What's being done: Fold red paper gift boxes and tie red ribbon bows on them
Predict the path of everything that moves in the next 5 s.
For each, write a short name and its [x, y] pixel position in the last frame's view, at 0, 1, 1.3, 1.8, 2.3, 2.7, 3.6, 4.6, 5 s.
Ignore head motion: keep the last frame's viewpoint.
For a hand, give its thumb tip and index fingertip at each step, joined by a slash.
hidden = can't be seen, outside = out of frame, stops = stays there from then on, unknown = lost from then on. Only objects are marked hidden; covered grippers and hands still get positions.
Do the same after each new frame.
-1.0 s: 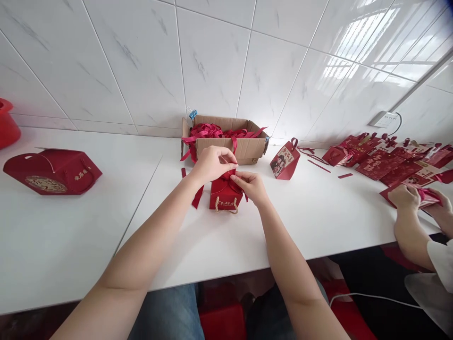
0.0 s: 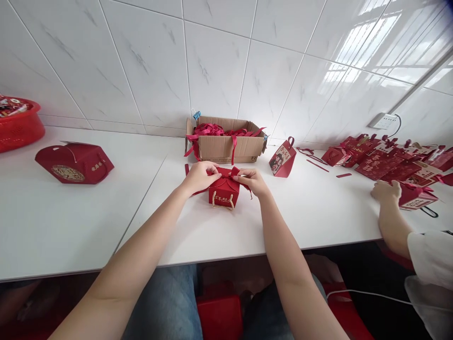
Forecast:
left hand: [222, 175]/[218, 179] [221, 178]/[219, 180] [223, 169]/[231, 165] [225, 162]/[219, 166] [227, 174]/[220, 171] [224, 174]/[217, 166] [223, 173]/[213, 163] [222, 177]/[220, 177] [220, 176]/[220, 178]
right hand: [234, 177]/[234, 180] [230, 176]/[228, 178] [231, 178]/[226, 178] [228, 172]/[226, 178] [226, 173]/[231, 169] [224, 174]/[225, 175] [223, 175]/[224, 179] [227, 172]/[224, 177] [225, 172]/[223, 175]

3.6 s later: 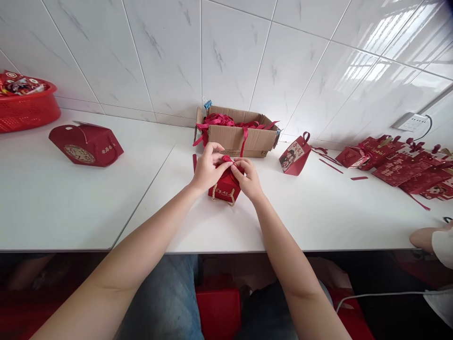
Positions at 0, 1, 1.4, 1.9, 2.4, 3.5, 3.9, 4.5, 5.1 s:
red hexagonal gift box with gold cord handles: [225, 184] [227, 185] [225, 185] [227, 183] [226, 184] [231, 192] stops
red satin ribbon: [229, 161] [233, 165] [233, 163] [233, 164] [233, 167] [238, 178] stops
left hand: [232, 164]/[222, 153] [230, 168]/[229, 168] [228, 167]/[228, 169] [225, 166]/[228, 167] [225, 167]/[228, 167] [233, 175]/[236, 176] [232, 174]/[232, 177] [231, 174]/[232, 175] [235, 178]/[236, 171]
right hand: [231, 166]/[232, 171] [236, 163]/[232, 168] [234, 163]/[231, 166] [242, 158]/[236, 164] [241, 168]/[243, 159] [243, 178]/[237, 170] [243, 175]/[236, 175] [246, 178]/[234, 178] [246, 177]/[236, 181]

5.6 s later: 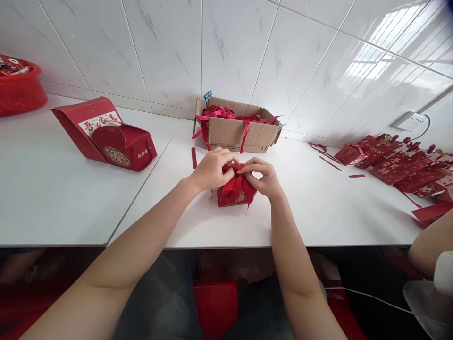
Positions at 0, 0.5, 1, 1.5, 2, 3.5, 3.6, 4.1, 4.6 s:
left hand: [232, 170]/[236, 169] [235, 167]/[239, 168] [231, 167]/[231, 172] [231, 168]/[232, 171] [227, 165]/[229, 166] [225, 164]/[226, 164] stops
right hand: [246, 172]/[237, 175] [247, 172]/[236, 175] [244, 172]/[234, 175] [242, 173]/[233, 177] [243, 174]/[235, 167] [250, 169]/[237, 165] [251, 169]/[238, 168] stops

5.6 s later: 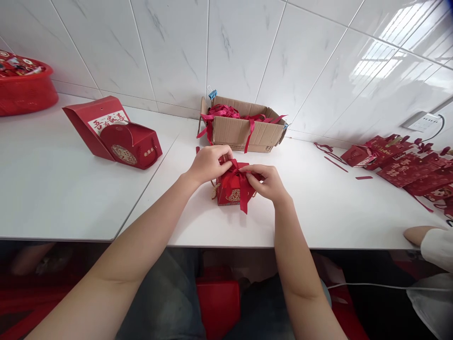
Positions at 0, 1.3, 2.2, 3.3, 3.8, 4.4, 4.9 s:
left hand: [228, 162]/[230, 163] [228, 163]/[229, 163] [227, 161]/[228, 161] [235, 164]/[234, 159] [231, 159]/[233, 148] [232, 175]/[223, 175] [229, 173]/[218, 173]
right hand: [250, 175]/[239, 173] [254, 178]/[239, 175] [255, 177]/[241, 171] [255, 176]/[240, 171] [260, 162]/[249, 160] [263, 155]/[252, 158] [257, 165]/[251, 153]

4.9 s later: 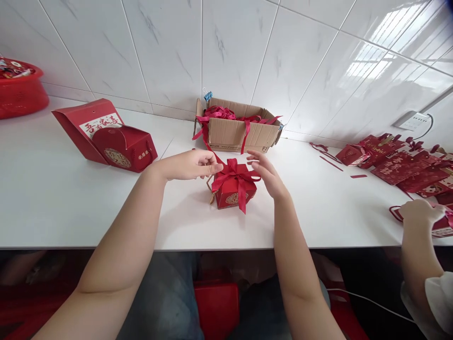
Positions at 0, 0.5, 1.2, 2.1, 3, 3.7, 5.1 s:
red hexagonal gift box with gold cord handles: [235, 188] [240, 181] [240, 182] [237, 183] [236, 184] [227, 190] [224, 192]
red satin ribbon: [236, 175] [239, 168] [239, 170] [235, 169] [233, 171] [229, 178] [225, 176]
left hand: [224, 175]/[213, 175] [221, 178]/[214, 178] [217, 156]/[219, 180] [218, 177]/[215, 183] [217, 180]/[210, 183] [219, 175]/[224, 168] [220, 170]/[218, 174]
right hand: [253, 166]/[247, 154] [249, 188]/[248, 149] [276, 155]/[265, 149] [241, 169]/[241, 172] [241, 170]/[241, 172] [242, 179]/[236, 162] [227, 177]/[228, 179]

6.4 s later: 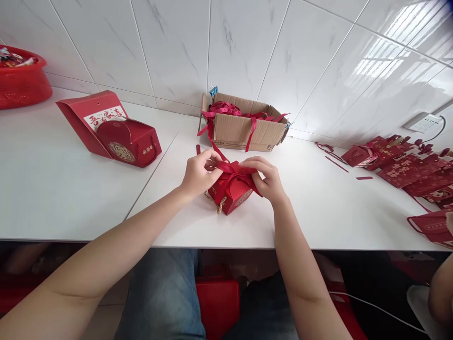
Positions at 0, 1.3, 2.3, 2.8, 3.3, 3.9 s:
red hexagonal gift box with gold cord handles: [231, 189] [230, 189] [235, 187] [233, 179] [229, 166] [231, 164]
red satin ribbon: [233, 172] [230, 175] [238, 179] [233, 178] [231, 165] [232, 159]
left hand: [226, 167]/[221, 165] [224, 167]/[218, 170] [226, 177]/[234, 167] [223, 197]/[239, 161] [227, 179]/[225, 148] [220, 160]/[219, 151]
right hand: [255, 172]/[241, 169] [252, 177]/[234, 179] [252, 200]/[239, 159] [248, 190]/[244, 155] [242, 179]/[244, 152] [234, 184]/[245, 153]

